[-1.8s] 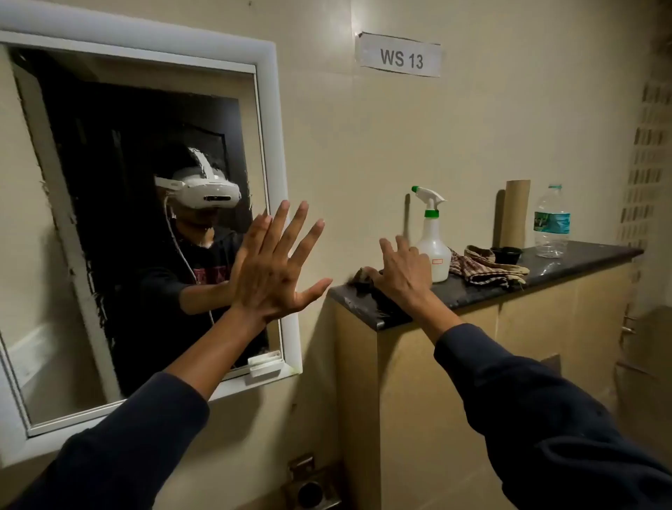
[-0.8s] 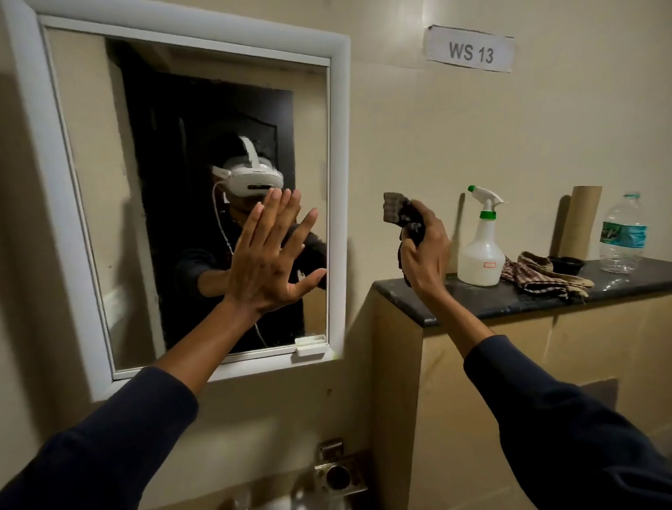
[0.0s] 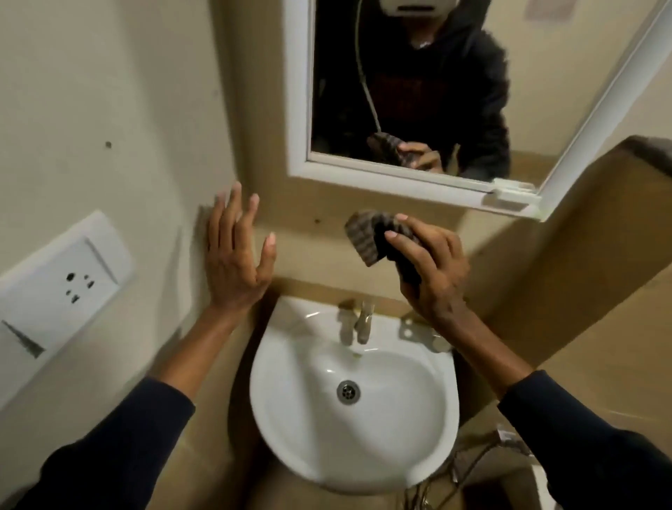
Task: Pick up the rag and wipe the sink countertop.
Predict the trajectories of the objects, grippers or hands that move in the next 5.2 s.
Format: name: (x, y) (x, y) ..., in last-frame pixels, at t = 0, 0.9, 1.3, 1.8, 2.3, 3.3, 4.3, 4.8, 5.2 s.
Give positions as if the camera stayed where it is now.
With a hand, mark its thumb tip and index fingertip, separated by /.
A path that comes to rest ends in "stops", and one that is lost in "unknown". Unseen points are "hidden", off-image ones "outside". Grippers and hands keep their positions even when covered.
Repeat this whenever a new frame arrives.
dark checkered rag: (383, 240) (289, 303) (297, 327) (295, 335) (258, 327) (254, 346) (254, 426) (254, 418) (300, 461)
left hand: (267, 231)/(250, 197) (255, 371)/(256, 373) (252, 374)/(256, 369) (251, 371)/(256, 365) (255, 364)/(255, 368) (231, 354)/(246, 362) (252, 367)/(250, 361) (251, 367)/(250, 360) (259, 384)/(250, 370)
right hand: (392, 247)/(394, 228) (294, 312)/(286, 303) (313, 331)/(299, 322) (313, 341)/(293, 332) (272, 341)/(263, 330) (265, 354)/(253, 345) (263, 435)/(251, 431) (260, 432)/(250, 423) (283, 474)/(276, 463)

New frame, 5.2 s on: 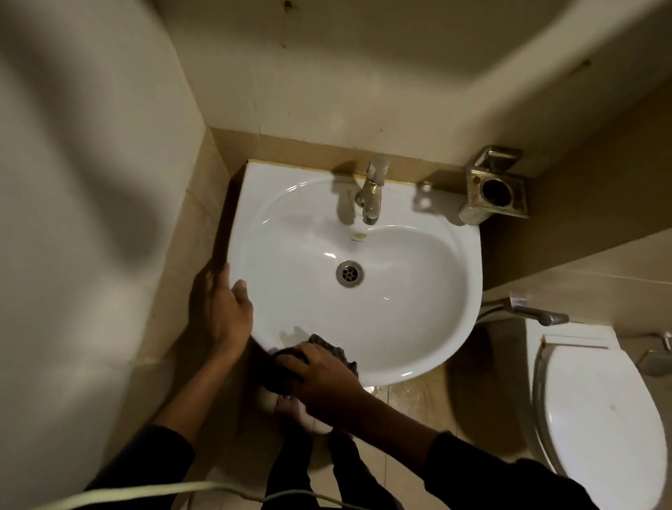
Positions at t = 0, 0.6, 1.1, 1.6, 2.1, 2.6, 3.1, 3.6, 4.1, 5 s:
dark checkered rag: (304, 360) (431, 374) (470, 242) (466, 280) (471, 246) (472, 232) (472, 253) (426, 218) (442, 206) (423, 200)
left hand: (240, 282)/(225, 265) (372, 399)/(373, 377) (365, 386)/(378, 380) (364, 380)/(374, 378) (368, 377)/(376, 377) (366, 390)/(378, 381) (364, 391)/(377, 380) stops
right hand: (285, 379)/(276, 365) (458, 396)/(433, 365) (478, 266)/(476, 237) (485, 307)/(473, 274) (480, 277)/(478, 244) (468, 249)/(482, 226) (440, 231)/(459, 223) (397, 222)/(394, 193) (429, 225)/(435, 202) (416, 221)/(416, 191)

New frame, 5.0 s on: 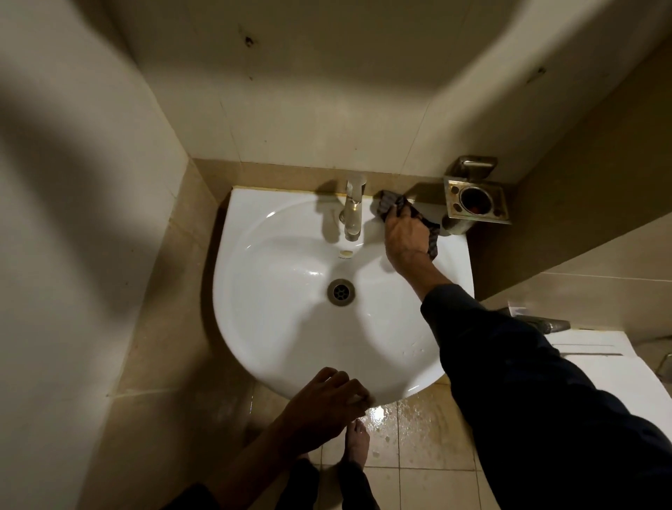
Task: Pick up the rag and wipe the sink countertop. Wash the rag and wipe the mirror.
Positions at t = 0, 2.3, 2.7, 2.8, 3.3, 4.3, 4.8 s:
dark checkered rag: (404, 212) hidden hidden hidden hidden (358, 186) (361, 191)

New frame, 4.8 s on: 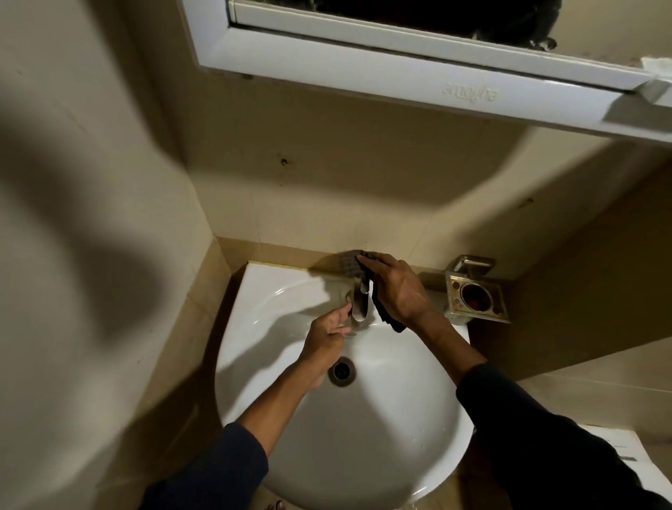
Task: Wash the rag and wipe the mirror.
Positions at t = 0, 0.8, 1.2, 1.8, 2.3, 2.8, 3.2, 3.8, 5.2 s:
dark checkered rag: (370, 280) (373, 325) (350, 304) (347, 313) (378, 357) (352, 342) (360, 353) (397, 343) hidden
left hand: (335, 341)/(348, 307) (327, 340)/(349, 305) (331, 335)/(353, 312) (325, 337)/(339, 313) (314, 333)/(327, 306) (290, 336)/(308, 303) (297, 339)/(319, 305) (331, 318)/(338, 276) unknown
right hand: (381, 277)/(362, 254) (379, 314)/(366, 309) (372, 333)/(358, 292) (370, 350)/(356, 310) (389, 343)/(377, 324) (366, 331)/(347, 321) (374, 336)/(354, 326) (408, 328)/(400, 316) unknown

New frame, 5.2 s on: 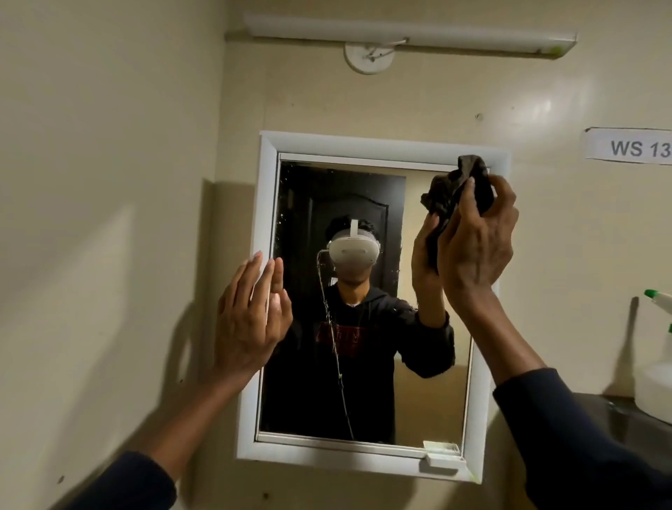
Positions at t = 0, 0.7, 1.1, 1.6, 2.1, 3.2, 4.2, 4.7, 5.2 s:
dark checkered rag: (458, 195) (275, 179) (358, 177) (452, 182) (270, 209) (278, 230) (409, 268) (271, 302) (451, 313)
left hand: (271, 293)/(268, 261) (266, 280)/(248, 252) (256, 283)/(247, 247) (254, 281)/(249, 248) (267, 282)/(250, 243) (259, 283)/(253, 249) (260, 285)/(252, 251) (244, 266)/(249, 248) (264, 277)/(255, 250)
right hand: (458, 208)/(475, 183) (282, 208)/(275, 182) (375, 213)/(369, 184) (439, 206)/(454, 175) (281, 244)/(273, 213) (283, 268)/(283, 234) (389, 289)/(405, 267) (272, 330)/(272, 301) (434, 335)/(449, 314)

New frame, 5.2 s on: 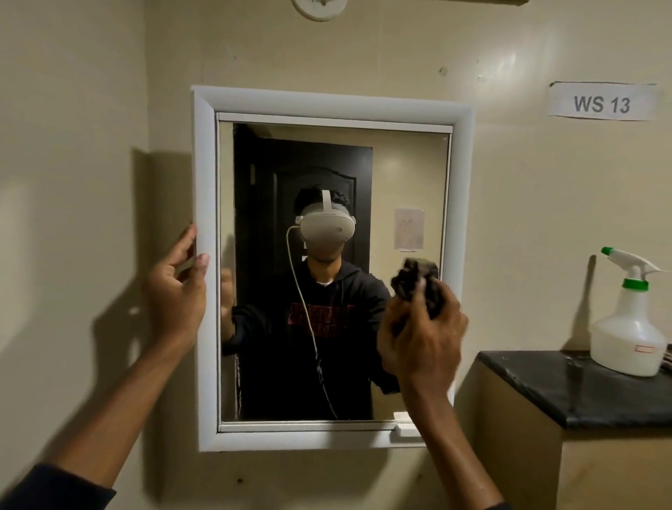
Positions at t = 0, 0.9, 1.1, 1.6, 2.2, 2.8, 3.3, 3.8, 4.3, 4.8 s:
dark checkered rag: (418, 284) (225, 345) (269, 330) (426, 344) (224, 397) (373, 381) (296, 405) (249, 287) (241, 161) (276, 413)
left hand: (211, 259)/(199, 228) (207, 258)/(191, 225) (207, 259)/(192, 227) (208, 272)/(189, 248) (208, 297)/(189, 273) (208, 297)/(190, 272) (208, 297)/(187, 266) (206, 298)/(191, 265) stops
right hand: (401, 307)/(416, 285) (222, 377)/(218, 344) (286, 364)/(274, 330) (409, 373)/(417, 358) (228, 430)/(221, 396) (382, 439)/(374, 389) (266, 435)/(255, 413) (247, 302)/(229, 285) (239, 179)/(223, 163) (255, 435)/(244, 427)

